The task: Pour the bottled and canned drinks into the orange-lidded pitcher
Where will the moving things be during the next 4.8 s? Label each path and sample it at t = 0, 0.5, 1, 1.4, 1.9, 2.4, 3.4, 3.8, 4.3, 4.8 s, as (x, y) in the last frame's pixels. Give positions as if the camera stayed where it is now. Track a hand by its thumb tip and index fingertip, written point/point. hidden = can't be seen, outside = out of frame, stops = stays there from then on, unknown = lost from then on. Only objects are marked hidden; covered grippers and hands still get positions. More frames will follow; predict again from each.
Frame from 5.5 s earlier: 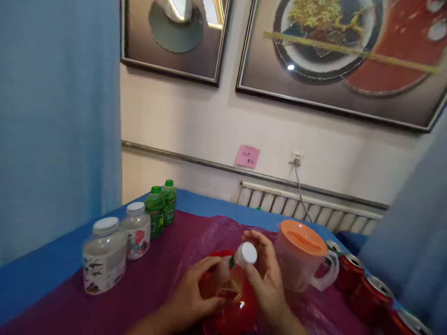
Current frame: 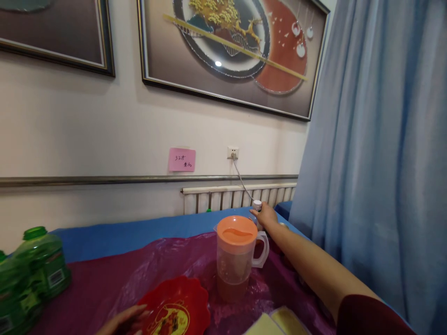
clear bottle with white leaf-print label: outside outside outside outside outside outside (161, 299) (162, 300) (162, 302) (159, 304)
white cap of the leaf-print bottle: outside outside outside outside outside outside (193, 286) (194, 290) (193, 292) (192, 295)
right hand: (252, 210)/(259, 208) (284, 209)/(283, 205) outside outside unknown

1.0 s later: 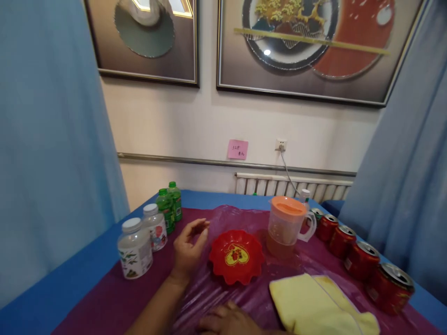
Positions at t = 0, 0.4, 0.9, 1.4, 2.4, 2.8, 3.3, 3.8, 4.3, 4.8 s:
clear bottle with white leaf-print label: (135, 250) (135, 250) (135, 250) (132, 247) (236, 225) stops
white cap of the leaf-print bottle: (131, 224) (131, 224) (131, 224) (127, 222) (256, 223) (257, 225) stops
left hand: (207, 229)/(204, 222) (180, 215)/(178, 210) (141, 247)/(102, 245) (150, 239)/(129, 244) (230, 233)/(235, 216) stops
right hand: outside outside outside/(205, 326) (250, 252)/(243, 251) (254, 229)/(255, 225) (256, 228)/(255, 226) (255, 229)/(255, 227) (255, 231)/(255, 228) (254, 233)/(257, 219) (255, 234)/(258, 215)

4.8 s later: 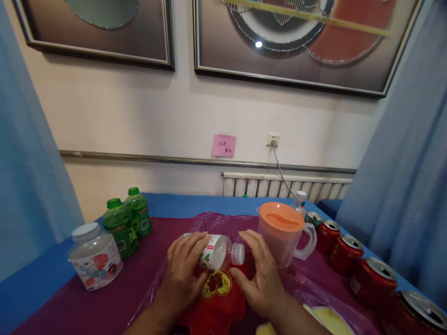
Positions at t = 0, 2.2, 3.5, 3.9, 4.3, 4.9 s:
clear bottle with white leaf-print label: (213, 252) (212, 252) (213, 261) (214, 262) stops
white cap of the leaf-print bottle: (238, 253) outside stops
clear pitcher with orange lid: (279, 237) (276, 238) (274, 220) stops
left hand: (205, 261)/(209, 240) (214, 267)/(210, 241) (215, 280)/(212, 253) (216, 281)/(213, 255) (216, 283)/(214, 257) (218, 286)/(214, 259)
right hand: (236, 266)/(240, 238) (292, 203)/(303, 222) (257, 183)/(281, 190) (256, 184)/(279, 189) stops

